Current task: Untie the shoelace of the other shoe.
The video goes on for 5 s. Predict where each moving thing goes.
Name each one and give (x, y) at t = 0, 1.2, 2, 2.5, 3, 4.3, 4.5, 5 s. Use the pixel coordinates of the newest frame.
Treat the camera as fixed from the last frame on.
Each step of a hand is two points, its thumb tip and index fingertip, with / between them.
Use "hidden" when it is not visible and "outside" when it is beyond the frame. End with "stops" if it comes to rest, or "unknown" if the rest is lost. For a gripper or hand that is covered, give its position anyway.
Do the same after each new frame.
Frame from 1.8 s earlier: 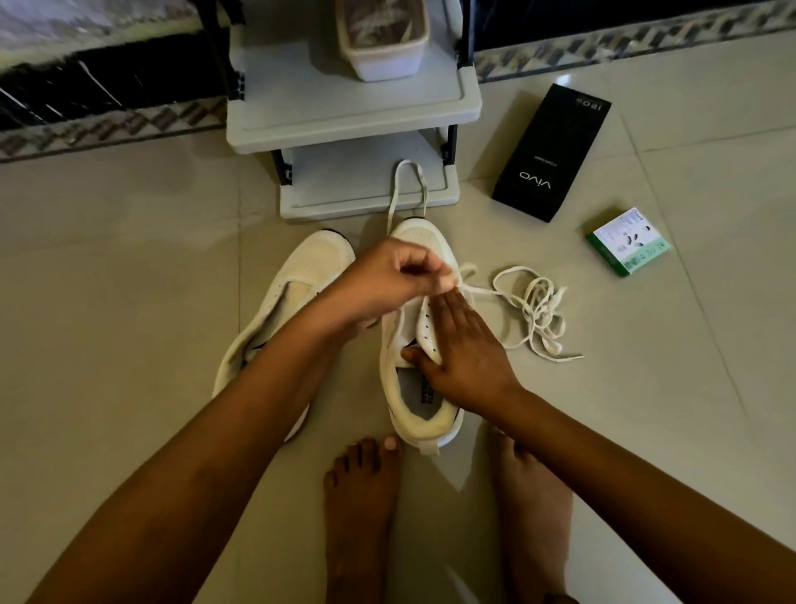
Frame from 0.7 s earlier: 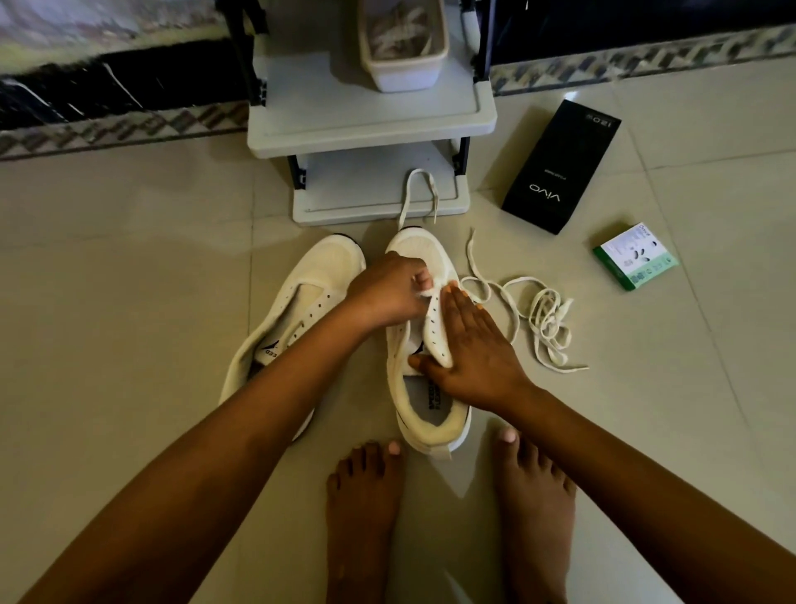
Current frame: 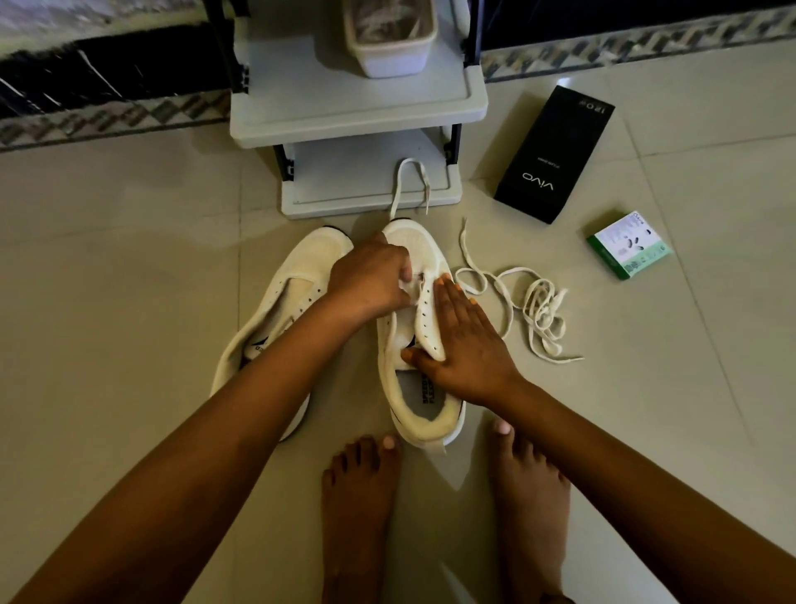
white shoelace: (438, 274) (437, 277) (437, 295) (455, 282) (454, 272) stops
left hand: (408, 295)/(411, 276) (405, 281)/(403, 284) (416, 288)/(405, 278) (413, 299)/(411, 268) (429, 258)/(421, 258) (431, 273)/(433, 255) (415, 293)/(418, 274) (426, 295)/(429, 270)

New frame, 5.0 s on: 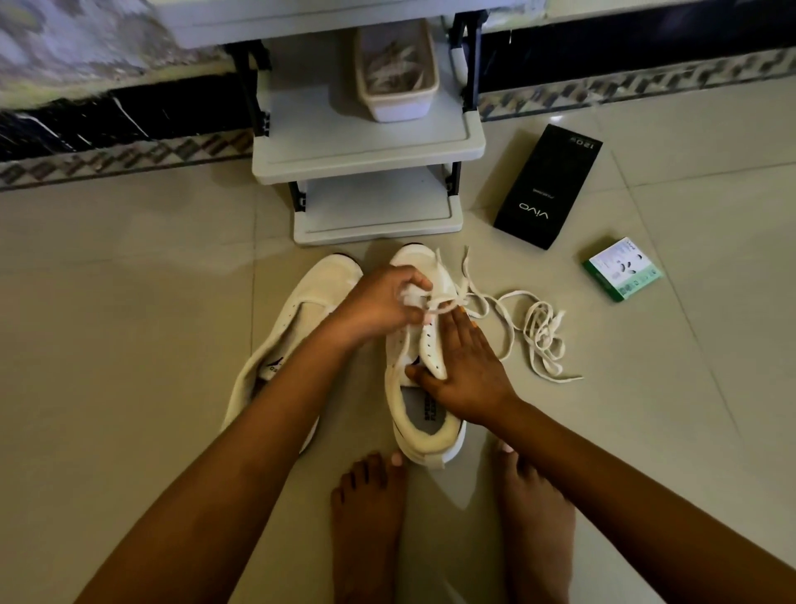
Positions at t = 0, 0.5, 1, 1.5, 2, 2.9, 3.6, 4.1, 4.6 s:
white shoelace: (455, 296) (458, 289) (457, 295) (451, 292) (455, 299) (454, 299) (443, 290) (444, 244) (453, 281)
left hand: (431, 317)/(434, 293) (439, 272)/(439, 271) (421, 301)/(416, 303) (418, 300)/(420, 299) (399, 320)/(390, 291) (419, 307)/(418, 305) (410, 350)/(398, 288) (425, 360)/(402, 289) (425, 359)/(400, 290)
right hand: (407, 366)/(442, 300) (412, 366)/(442, 296) (408, 365)/(441, 299) (413, 366)/(444, 299) (405, 365)/(437, 299) (405, 366)/(437, 299) (444, 306)/(442, 300) (455, 192)/(441, 200) (447, 291)/(447, 295)

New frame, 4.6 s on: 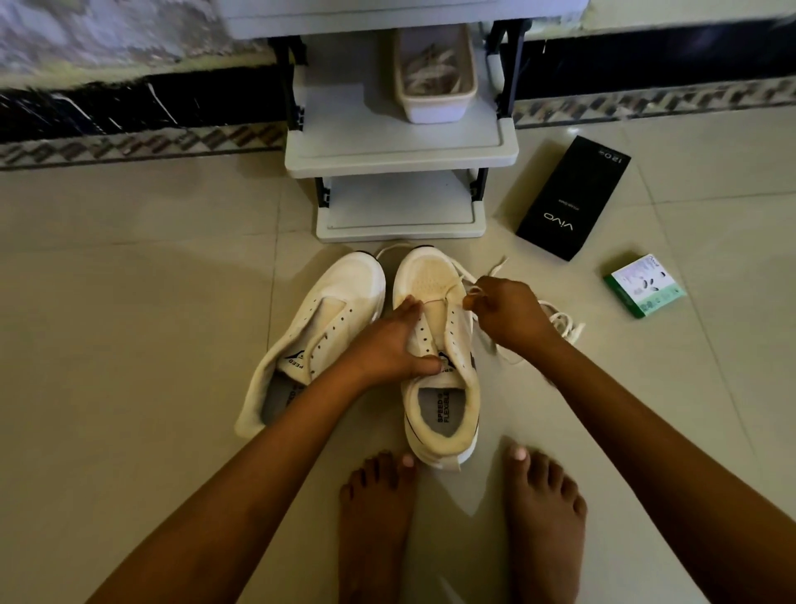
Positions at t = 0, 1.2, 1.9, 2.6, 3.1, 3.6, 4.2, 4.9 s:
white shoelace: (475, 286) (492, 306) (484, 293) (484, 288) (505, 227) (477, 299) (518, 256) (481, 285)
right hand: (468, 296)/(468, 300) (500, 315)/(516, 300) (476, 295)/(486, 291) (462, 289)/(471, 300) (514, 183)/(483, 200) (455, 309)/(477, 318) (512, 213)/(504, 234) (475, 285)/(483, 290)

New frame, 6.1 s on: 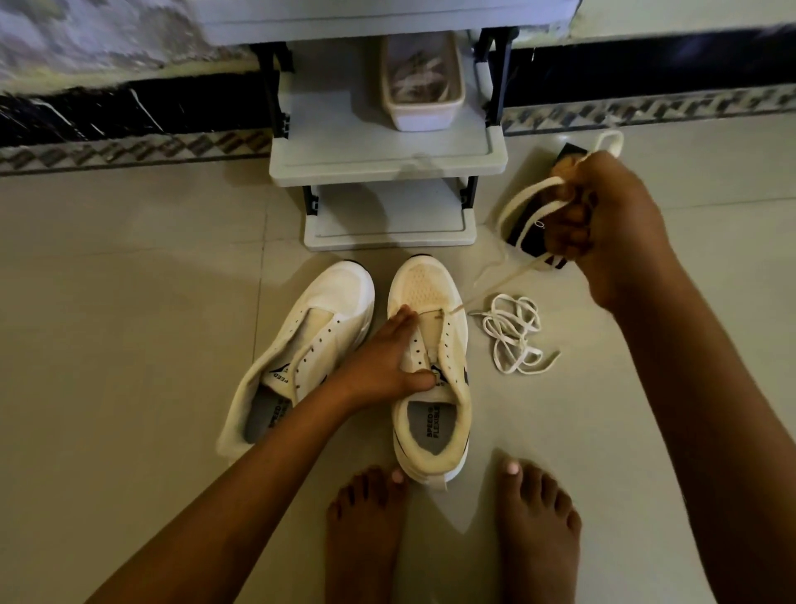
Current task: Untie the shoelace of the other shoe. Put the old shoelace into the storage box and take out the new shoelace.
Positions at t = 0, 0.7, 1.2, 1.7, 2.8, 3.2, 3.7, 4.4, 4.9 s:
white shoelace: (541, 205) (466, 313) (465, 315) (522, 238) (568, 337) (584, 354) stops
small white plastic box: (422, 86) (422, 86) (422, 86) (422, 86) (422, 86) (422, 86) (429, 92) (596, 119) (757, 144)
clear lid with beige rim: (422, 72) (422, 72) (422, 72) (422, 72) (422, 72) (422, 72) (429, 81) (612, 82) outside
bundle of greyish shoelaces: (419, 80) (419, 80) (419, 80) (419, 80) (419, 80) (419, 80) (467, 85) (601, 100) hidden
left hand: (435, 376)/(418, 306) (436, 375)/(416, 304) (435, 375)/(416, 304) (437, 364)/(417, 298) (433, 340)/(415, 289) (429, 264)/(425, 238) (413, 137)/(421, 87) (570, 185)/(573, 144) outside
right hand: (557, 168)/(559, 186) (450, 309)/(458, 306) (440, 314)/(454, 311) (498, 213)/(498, 235) (556, 366)/(567, 324) (508, 280)/(529, 219) (456, 213)/(474, 137) (674, 65)/(531, 100) outside/(600, 117)

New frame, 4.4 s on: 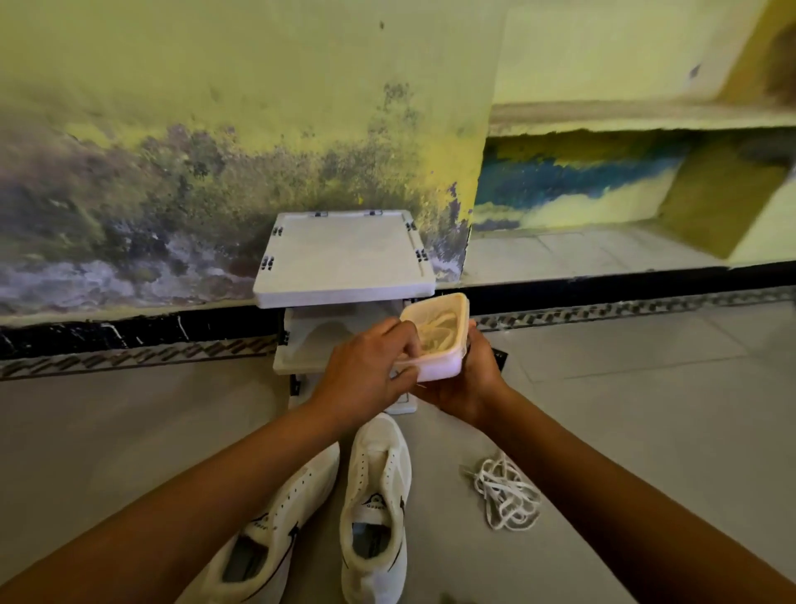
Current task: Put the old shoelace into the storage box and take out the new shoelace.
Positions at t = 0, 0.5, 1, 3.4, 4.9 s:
small white plastic box: (433, 341) (455, 355) (421, 389) (372, 437) (314, 432)
clear lid with beige rim: (434, 329) (454, 337) (398, 386) (444, 537) (444, 537)
bundle of greyish shoelaces: (435, 334) hidden hidden (376, 439) (165, 536)
left hand: (419, 368)/(415, 353) (481, 394)/(468, 345) (426, 377)/(424, 302) (381, 456)/(386, 410) (210, 462)/(220, 438)
right hand: (465, 319)/(414, 331) (474, 312)/(426, 343) (430, 352)/(404, 378) (400, 410)/(368, 423) (335, 402)/(302, 425)

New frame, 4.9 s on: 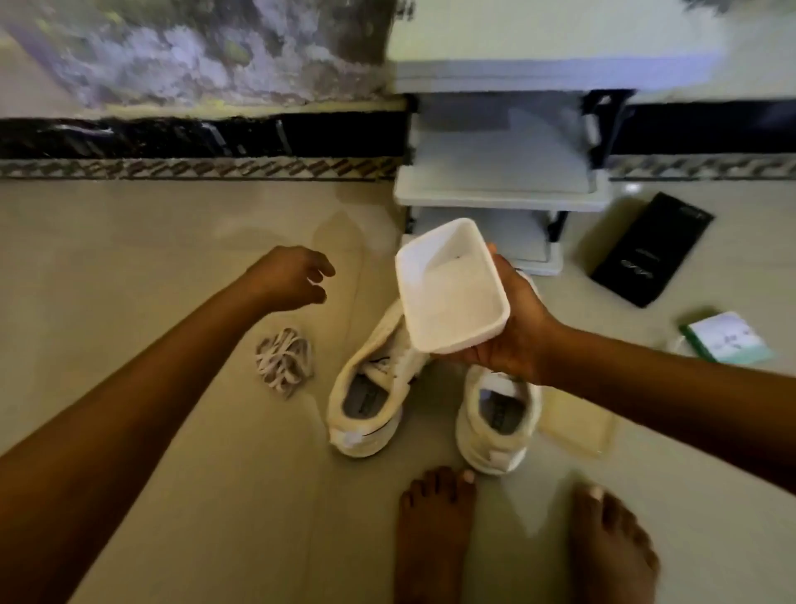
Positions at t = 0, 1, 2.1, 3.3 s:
white shoelace: hidden (717, 400) (688, 280) (679, 348)
white shoelace: hidden (693, 417) (651, 295) (647, 359)
small white plastic box: (451, 286) (779, 373) (620, 313) (610, 348)
left hand: (323, 298)/(332, 272) (675, 431)/(675, 368) (618, 313)/(619, 297) (606, 351)/(618, 341)
right hand: (483, 252)/(434, 275) outside/(764, 347) (670, 302)/(606, 283) (651, 341)/(594, 327)

